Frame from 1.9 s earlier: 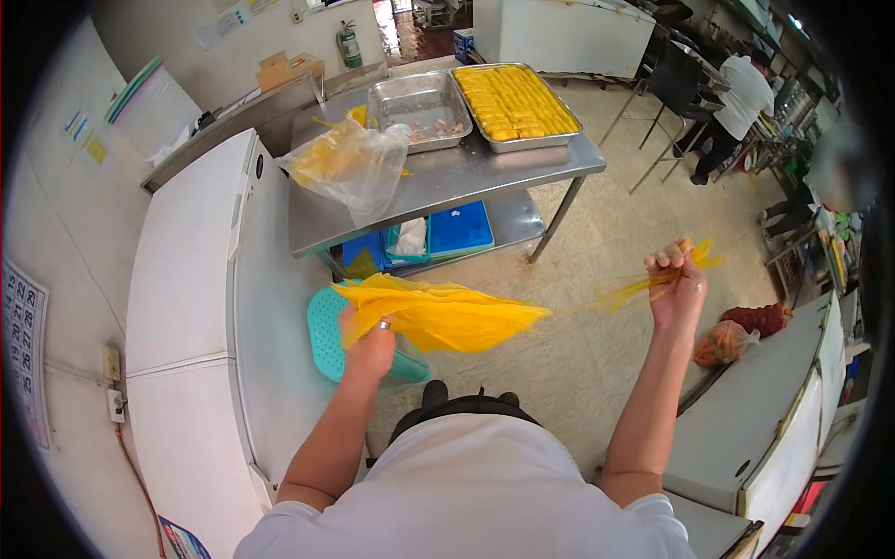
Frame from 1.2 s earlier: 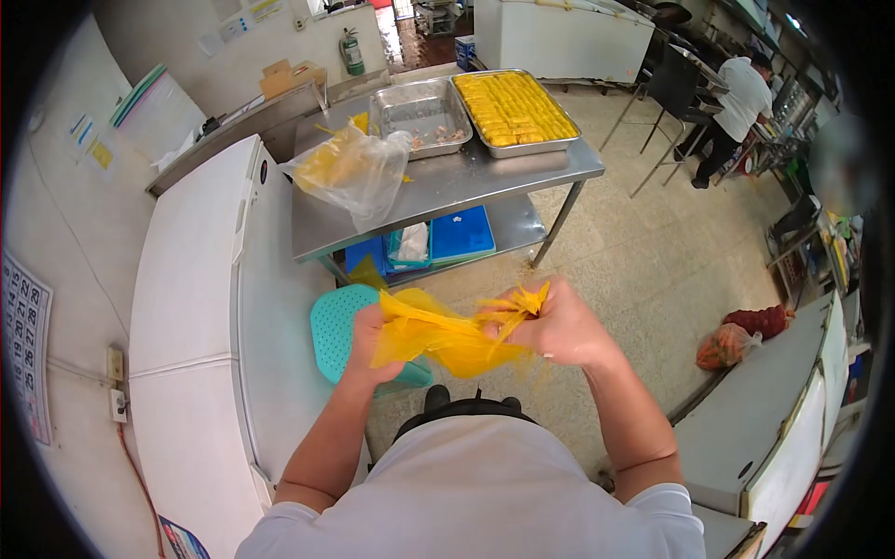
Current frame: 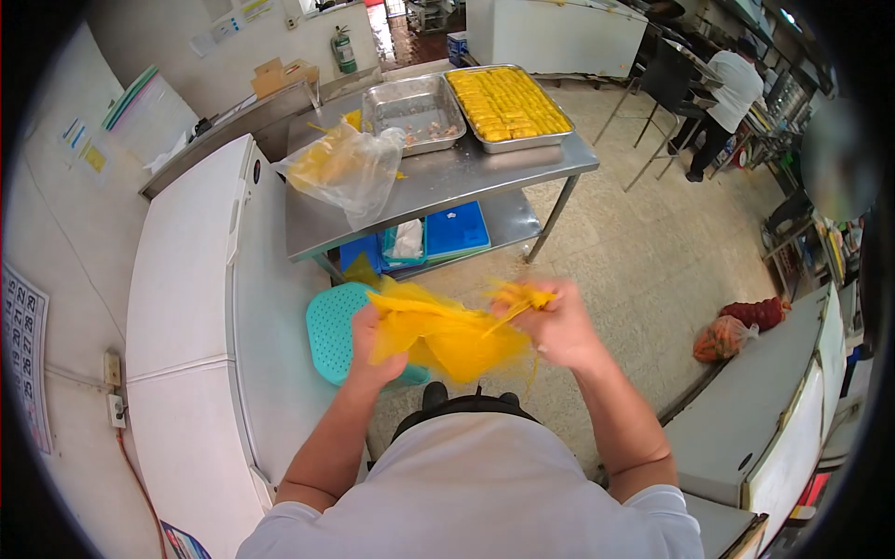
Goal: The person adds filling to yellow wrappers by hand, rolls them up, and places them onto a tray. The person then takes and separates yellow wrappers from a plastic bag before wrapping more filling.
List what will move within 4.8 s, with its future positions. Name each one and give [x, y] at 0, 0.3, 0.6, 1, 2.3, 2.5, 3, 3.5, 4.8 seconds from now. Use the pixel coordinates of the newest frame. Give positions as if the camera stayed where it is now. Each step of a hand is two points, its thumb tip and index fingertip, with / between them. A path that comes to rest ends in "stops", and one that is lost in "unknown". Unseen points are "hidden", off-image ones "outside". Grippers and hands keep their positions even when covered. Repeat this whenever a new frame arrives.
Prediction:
stack of yellow triangular wrappers: [445, 335] [406, 313] [438, 323] [453, 325] [527, 320] [553, 327] [568, 322] [416, 319] [433, 278]
bunch of yellow wrapper strips: [520, 299] [658, 260] [639, 257] [515, 318] [590, 328] [607, 333] [632, 307] [692, 234] [464, 340]
left hand: [412, 314]/[415, 301] [373, 299]/[372, 283] [421, 313]/[423, 296] [451, 321]/[453, 306] [501, 312]/[511, 297] [536, 318]/[542, 306] [556, 307]/[561, 295] [348, 271]/[352, 249] [399, 259]/[407, 247]
right hand: [503, 310]/[495, 303] [653, 238]/[648, 235] [619, 242]/[610, 252] [483, 321]/[488, 311] [569, 329]/[577, 322] [591, 338]/[594, 334] [613, 306]/[617, 311] [691, 209]/[684, 210] [456, 341]/[454, 313]

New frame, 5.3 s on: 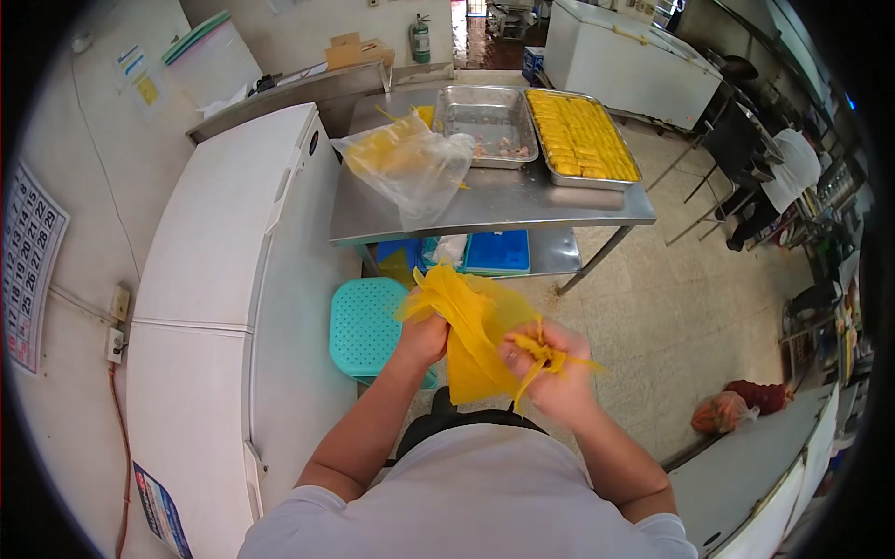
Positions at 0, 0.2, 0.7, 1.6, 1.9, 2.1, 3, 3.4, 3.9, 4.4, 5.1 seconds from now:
stack of yellow triangular wrappers: [473, 328] [470, 329] [437, 303] [483, 222] [460, 212] [434, 229] [341, 157] [366, 159] [363, 172] [342, 159] [394, 190]
bunch of yellow wrapper strips: [543, 356] [549, 322] [516, 267] [539, 176] [537, 159] [520, 141] [420, 109] stops
clear plastic bag of wrappers: [406, 165] [406, 165] [406, 165] [406, 165] [406, 165] [395, 159] [376, 146] [382, 144] [389, 159] stops
left hand: [453, 295]/[463, 285] [450, 297]/[456, 291] [422, 285]/[429, 273] [478, 217]/[482, 210] [448, 202]/[451, 194] [423, 207]/[426, 201] [327, 144]/[325, 146] [361, 148]/[360, 143] [357, 165]/[363, 151] [340, 141]/[344, 135] [387, 173]/[380, 164]
right hand: [503, 353]/[507, 344] [503, 316]/[504, 304] [455, 262]/[461, 251] [518, 162]/[520, 168] [518, 144]/[519, 149] [500, 124]/[498, 131] [412, 99]/[409, 105] [421, 107]/[414, 100] [420, 111]/[414, 109] [409, 115]/[409, 107] [443, 116]/[444, 120]

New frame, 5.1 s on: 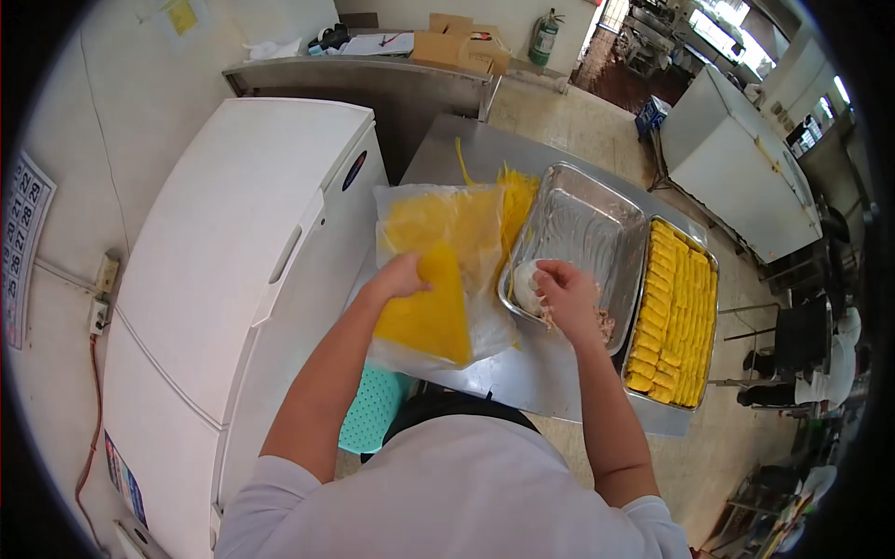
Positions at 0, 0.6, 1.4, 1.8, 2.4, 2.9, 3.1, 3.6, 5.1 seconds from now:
stack of yellow triangular wrappers: [431, 310] [422, 298] [416, 302] [408, 311] [424, 315] stops
single yellow triangular wrapper: hidden hidden hidden [410, 308] [489, 356] [558, 397] [567, 398] [560, 399] [548, 388]
left hand: [429, 287]/[427, 262] [427, 321]/[421, 317] [376, 298]/[369, 286] [393, 281]/[403, 256] [427, 277]/[428, 268] [544, 382]/[533, 371] [555, 374]/[554, 373] [532, 389]/[531, 371] [517, 393]/[534, 372]
right hand: [538, 274]/[537, 269] [461, 333]/[464, 327] [433, 316]/[437, 314] [424, 335]/[429, 333] [509, 368]/[504, 361] [569, 400]/[567, 383] [579, 405]/[576, 387] [573, 417]/[568, 400] [597, 359]/[590, 365]

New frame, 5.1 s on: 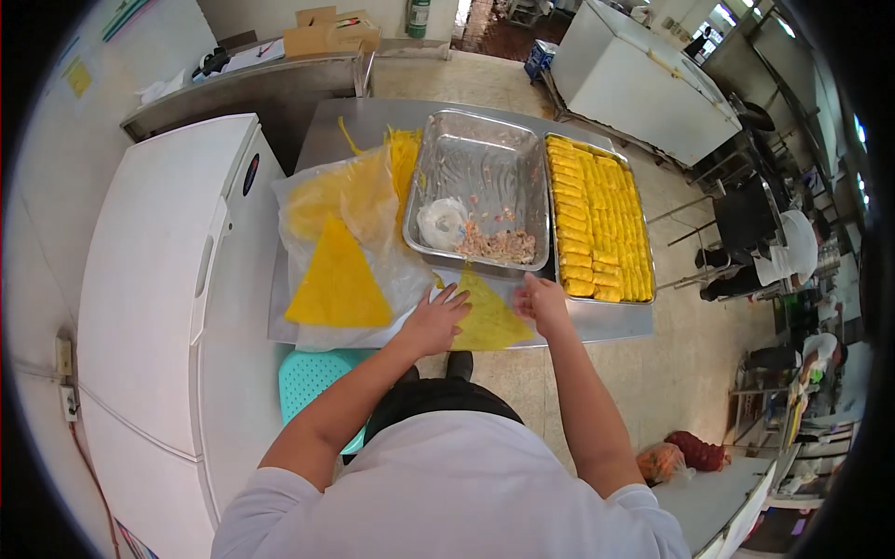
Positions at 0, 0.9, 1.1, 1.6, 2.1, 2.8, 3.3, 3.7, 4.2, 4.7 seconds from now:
single yellow triangular wrapper: [485, 317] [490, 305] [490, 305] [490, 305] [490, 305] [469, 303] stops
portion of minced filling: hidden hidden hidden [519, 237] [512, 247] [462, 317] stops
left hand: [457, 332]/[467, 307] [473, 311]/[470, 286] [477, 289]/[466, 266] [476, 275]/[462, 255] [464, 312]/[459, 291] [447, 321]/[451, 293] [448, 298]/[460, 278] stops
right hand: [526, 275]/[521, 284] [530, 248]/[529, 219] [530, 250]/[520, 234] [527, 257]/[520, 241] [515, 255]/[505, 250] [471, 322]/[461, 313] [476, 318]/[474, 315] [476, 312]/[476, 312] [484, 319]/[482, 314] [473, 317]/[471, 309]

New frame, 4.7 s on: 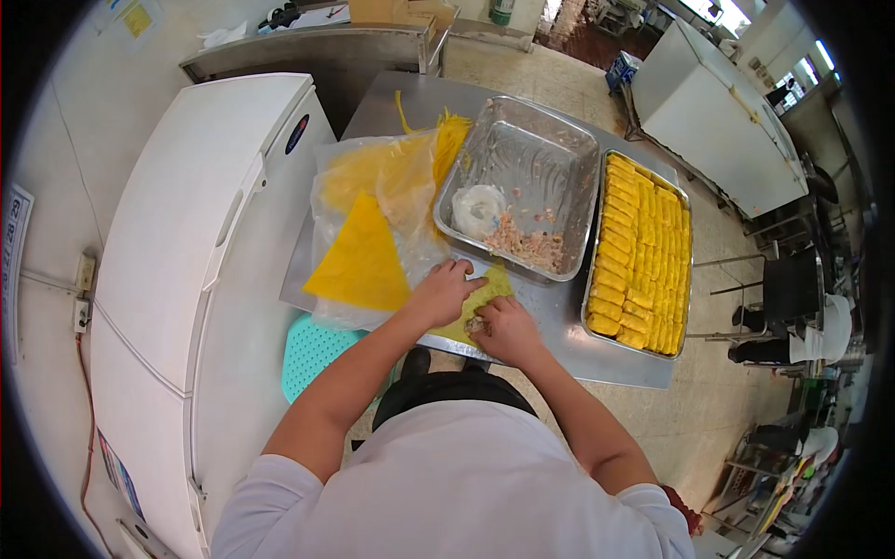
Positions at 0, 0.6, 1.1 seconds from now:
left hand: [462, 297]/[484, 283] [464, 296]/[484, 281] [447, 332]/[440, 321]
right hand: [483, 328]/[484, 320] [501, 332]/[500, 324] [532, 337]/[533, 332]

